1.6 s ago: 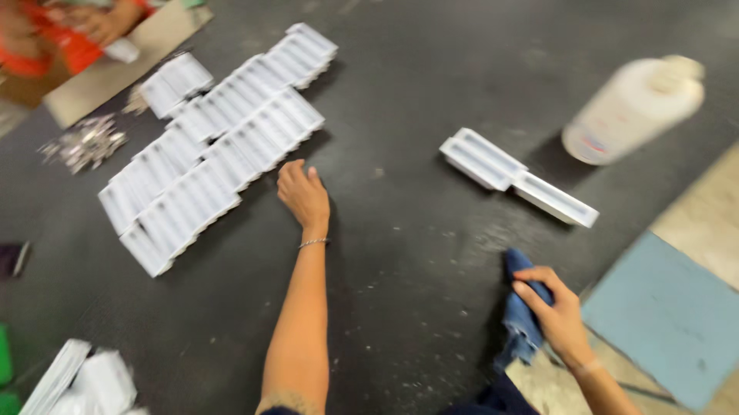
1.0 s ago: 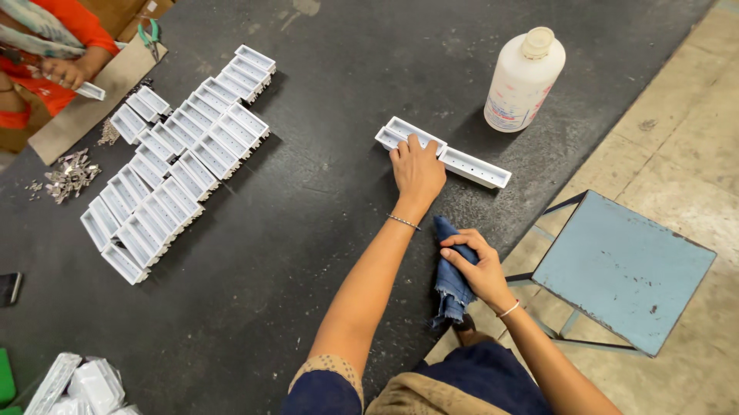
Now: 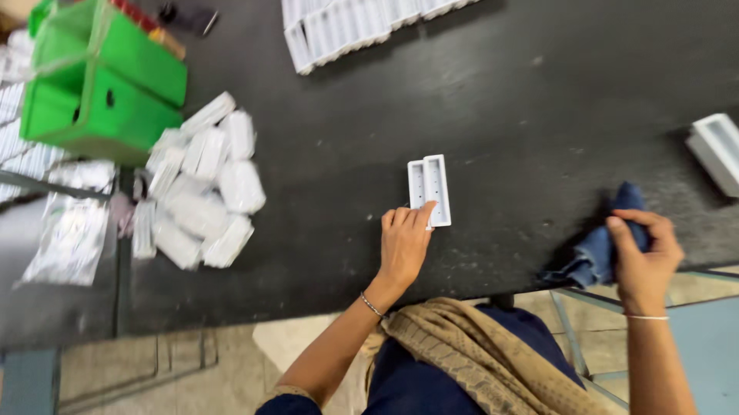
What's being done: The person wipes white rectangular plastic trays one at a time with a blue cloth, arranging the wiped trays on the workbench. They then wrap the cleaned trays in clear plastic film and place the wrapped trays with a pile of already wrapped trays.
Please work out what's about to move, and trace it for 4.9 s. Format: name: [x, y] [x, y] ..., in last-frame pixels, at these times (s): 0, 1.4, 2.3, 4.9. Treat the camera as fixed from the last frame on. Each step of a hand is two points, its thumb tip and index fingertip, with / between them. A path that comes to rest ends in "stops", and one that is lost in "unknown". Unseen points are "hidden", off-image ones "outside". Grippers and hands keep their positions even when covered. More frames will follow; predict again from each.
blue denim cloth: [600, 244] [608, 255] [618, 253] hidden
white rectangular plastic tray: [417, 190] [355, 206] [358, 201] outside
left hand: [430, 228]/[431, 205] [381, 228]/[342, 197] [354, 228]/[361, 199] [352, 89]/[349, 80]
right hand: [614, 225]/[620, 221] [636, 216]/[630, 209] [644, 212]/[633, 207] unknown

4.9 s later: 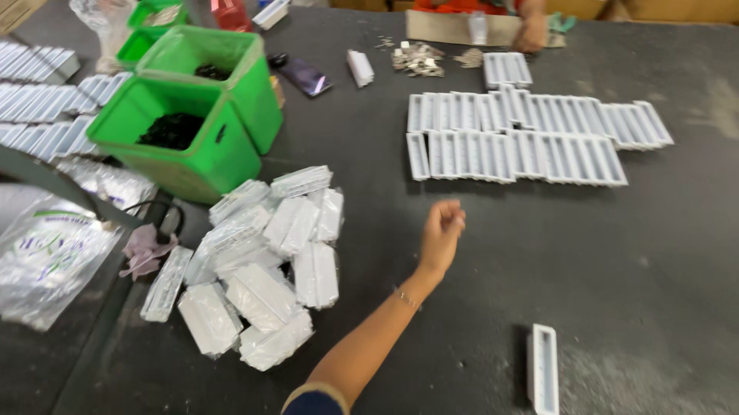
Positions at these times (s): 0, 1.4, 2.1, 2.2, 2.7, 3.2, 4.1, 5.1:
blue denim cloth: hidden outside [544, 413] outside outside outside [530, 376] [601, 406]
white rectangular plastic tray: [544, 369] [527, 367] [528, 355] [531, 367] [523, 360] [522, 360] [510, 345] [618, 320]
left hand: [459, 216]/[457, 206] [521, 369]/[505, 333] [521, 366]/[504, 327] [523, 366]/[506, 327] [502, 337]/[504, 323] [483, 345]/[519, 330] [504, 352]/[486, 314] [566, 318]/[560, 291]

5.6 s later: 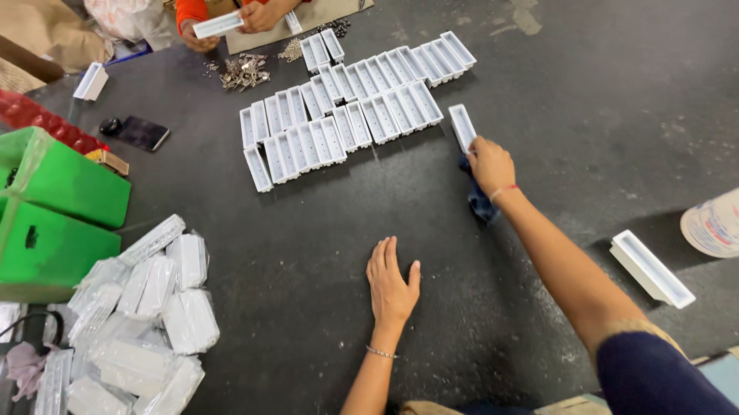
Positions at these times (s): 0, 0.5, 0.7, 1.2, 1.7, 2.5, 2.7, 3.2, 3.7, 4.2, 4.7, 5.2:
blue denim cloth: [478, 194] [459, 158] [470, 213] [628, 350] [502, 357] [417, 332] [378, 366] [364, 313] [446, 381] [452, 373] [399, 363] [372, 322]
white rectangular plastic tray: [463, 129] [437, 94] stops
white rectangular plastic tray: [652, 269] [652, 269] [652, 269] [643, 273] [483, 281] [354, 320] [354, 320] [343, 310] [350, 325] [363, 336] [365, 327] [352, 317]
left hand: [416, 263]/[391, 238] [417, 265]/[393, 241] [416, 264]/[392, 241] [407, 263]/[389, 241] [406, 296]/[392, 276] [351, 311]/[339, 295] [353, 311]/[339, 293] [355, 311]/[340, 291] [346, 315]/[330, 301] [339, 324]/[342, 295] [368, 317]/[342, 299] [363, 314]/[341, 294]
right hand: [465, 151]/[470, 145] [442, 120]/[448, 98] [458, 174]/[462, 165] [635, 298]/[656, 288] [490, 307]/[499, 304] [414, 308]/[409, 295] [375, 347]/[369, 334] [351, 295]/[348, 285] [439, 362]/[435, 349] [444, 347]/[441, 335] [390, 349]/[384, 337] [356, 301]/[354, 292]

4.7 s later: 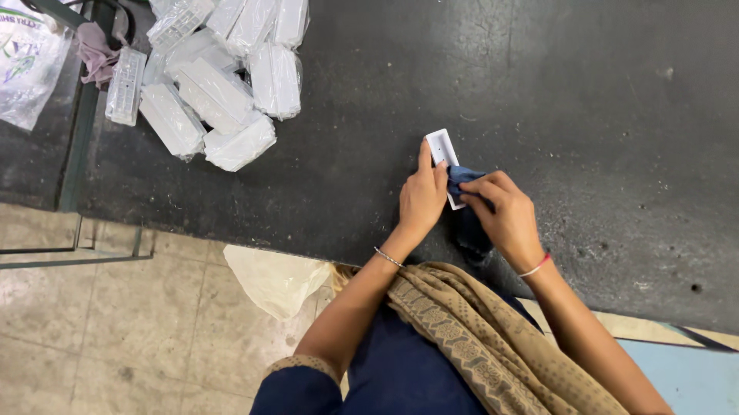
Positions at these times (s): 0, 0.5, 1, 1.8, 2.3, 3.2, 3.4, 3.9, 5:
blue denim cloth: [468, 213] [455, 167] [504, 253] [571, 206] stops
white rectangular plastic tray: [446, 168] [438, 153] [442, 162] [460, 166] [512, 157] [617, 92] [701, 38] outside hidden
left hand: [444, 164]/[424, 136] [440, 159]/[427, 130] [434, 155]/[431, 133] [441, 158]/[462, 142] [489, 149]/[491, 122] [408, 149]/[393, 124] [397, 157]/[383, 135] [397, 157]/[386, 138] [342, 115]/[307, 100]
right hand: [466, 197]/[466, 183] [451, 139]/[453, 129] [509, 235]/[509, 224] [485, 233]/[494, 203] [506, 202]/[514, 165] [622, 127]/[620, 119] [700, 60]/[701, 57] outside [586, 127]/[581, 127]

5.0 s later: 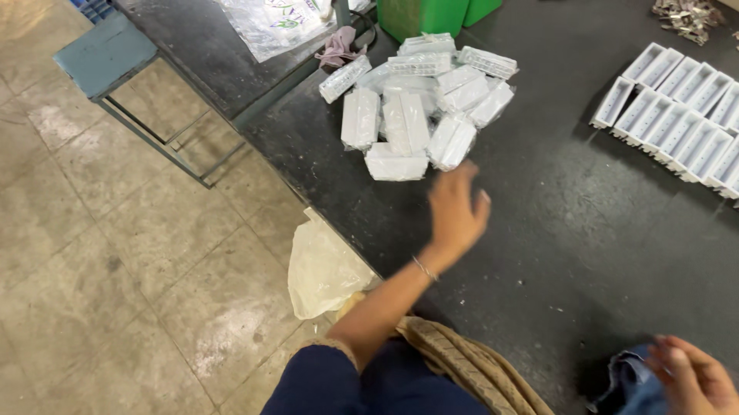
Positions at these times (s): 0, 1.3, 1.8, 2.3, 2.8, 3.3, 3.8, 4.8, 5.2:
white tray in clear plastic wrap: [405, 121] [500, 261] [506, 264] [510, 273] [518, 280] [515, 275] [514, 279] [504, 262] [506, 270]
left hand: [482, 198]/[465, 170] [497, 274]/[507, 255] [505, 274]/[512, 259] [501, 275]/[515, 262] [511, 280]/[519, 272] [507, 246]/[506, 245] [506, 252]/[500, 249] [484, 267]/[494, 260] [480, 274]/[483, 269]
right hand: [681, 347]/[674, 343] [519, 278]/[522, 264] [526, 280]/[529, 280] [539, 266]/[542, 266] [507, 287]/[525, 272] [506, 283]/[520, 270] [511, 285]/[524, 269] [480, 280]/[489, 281] [491, 277]/[498, 278]

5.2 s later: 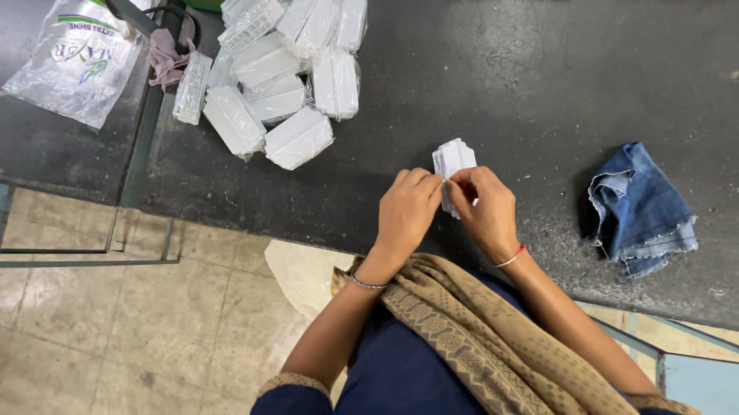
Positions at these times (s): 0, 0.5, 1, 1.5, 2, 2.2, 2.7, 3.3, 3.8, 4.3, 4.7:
white tray in clear plastic wrap: [454, 171] [457, 171] [465, 179] [460, 180] [473, 181] [480, 177] [477, 171] [474, 175] [481, 171] [476, 171] [473, 195]
left hand: [439, 187]/[439, 181] [438, 183]/[435, 178] [448, 174]/[448, 169] [457, 166]/[462, 162] [464, 175]/[466, 169] [463, 175]/[459, 175] [452, 169]/[449, 168] [464, 176]/[460, 166] [469, 190]/[459, 181] [435, 166]/[432, 153] [448, 170]/[448, 171]
right hand: [450, 183]/[457, 180] [448, 186]/[454, 182] [464, 181]/[468, 180] [475, 183]/[477, 181] [491, 183]/[489, 177] [502, 176]/[499, 172] [505, 168]/[513, 154] [512, 178]/[516, 172] [482, 196]/[477, 178] [476, 191]/[470, 160] [466, 208]/[468, 182]

